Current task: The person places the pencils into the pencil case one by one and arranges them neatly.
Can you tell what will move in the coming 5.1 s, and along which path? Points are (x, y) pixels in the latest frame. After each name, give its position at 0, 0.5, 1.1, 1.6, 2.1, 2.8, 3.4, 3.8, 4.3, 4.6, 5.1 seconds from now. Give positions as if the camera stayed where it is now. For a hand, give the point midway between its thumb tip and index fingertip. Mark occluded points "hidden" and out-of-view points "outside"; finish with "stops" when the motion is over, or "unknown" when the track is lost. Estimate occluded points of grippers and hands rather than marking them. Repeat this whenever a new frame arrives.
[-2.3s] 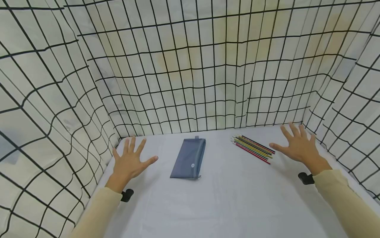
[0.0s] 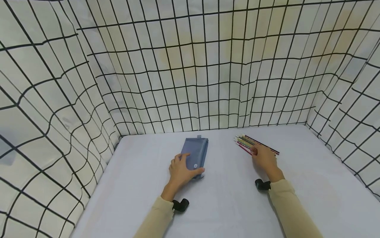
red pencil: (252, 155) (252, 157) (246, 157) (241, 156) (235, 157) (225, 160) (215, 160) (212, 162) (206, 161) (205, 160) (203, 158)
right hand: (244, 153) (243, 153) (237, 151) (233, 149) (226, 151) (217, 154) (207, 155) (204, 157) (199, 155) (197, 155) (196, 153)

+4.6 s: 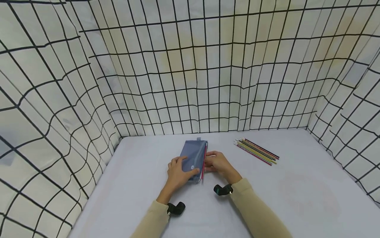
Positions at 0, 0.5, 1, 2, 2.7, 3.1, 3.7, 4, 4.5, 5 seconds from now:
red pencil: (204, 163) (202, 161) (199, 162) (188, 157) stops
right hand: (197, 157) (195, 156) (193, 156) (195, 155) (223, 148) (234, 144) (241, 148) (242, 150) (242, 152) (243, 156)

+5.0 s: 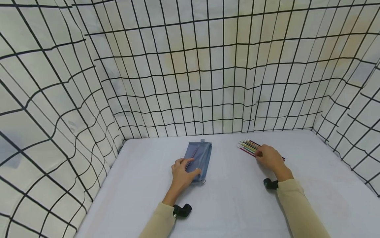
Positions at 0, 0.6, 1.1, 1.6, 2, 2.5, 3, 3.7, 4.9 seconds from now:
pink-red pencil: (256, 157) (256, 157) (256, 153) (249, 153) (241, 154) (235, 157) (228, 159) (215, 166) (205, 165)
right hand: (248, 157) (248, 156) (246, 149) (240, 149) (233, 151) (227, 152) (221, 154) (208, 161) (198, 158)

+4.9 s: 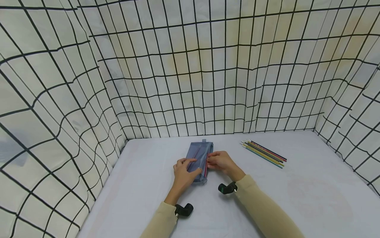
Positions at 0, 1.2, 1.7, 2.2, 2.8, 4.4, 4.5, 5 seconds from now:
pink-red pencil: (207, 165) (195, 157) hidden hidden hidden hidden hidden hidden
right hand: (200, 158) (228, 150) (242, 146) (249, 146) (252, 151) (251, 153) (250, 152) (248, 145)

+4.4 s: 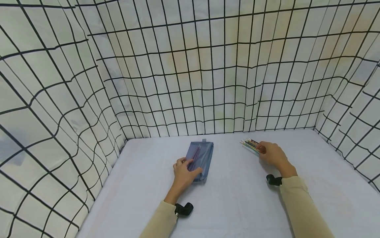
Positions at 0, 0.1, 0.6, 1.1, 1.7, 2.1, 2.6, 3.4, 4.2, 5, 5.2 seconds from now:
teal pencil: (260, 155) (260, 154) (259, 150) (253, 149) (243, 151) (237, 155) (229, 159) (217, 169) (212, 169) (213, 167) (212, 165)
right hand: (251, 152) (251, 150) (248, 144) (244, 142) (236, 145) (230, 147) (221, 152) (210, 161) (204, 158) (205, 162) (204, 159)

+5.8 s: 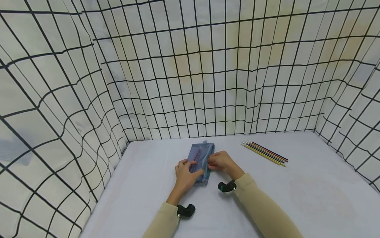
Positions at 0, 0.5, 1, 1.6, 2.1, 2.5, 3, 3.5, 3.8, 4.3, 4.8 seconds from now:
right hand: (201, 159) (199, 160) (212, 155) (238, 149) (248, 150) (251, 152) (252, 155) (252, 155) (251, 152) (250, 149) (248, 147)

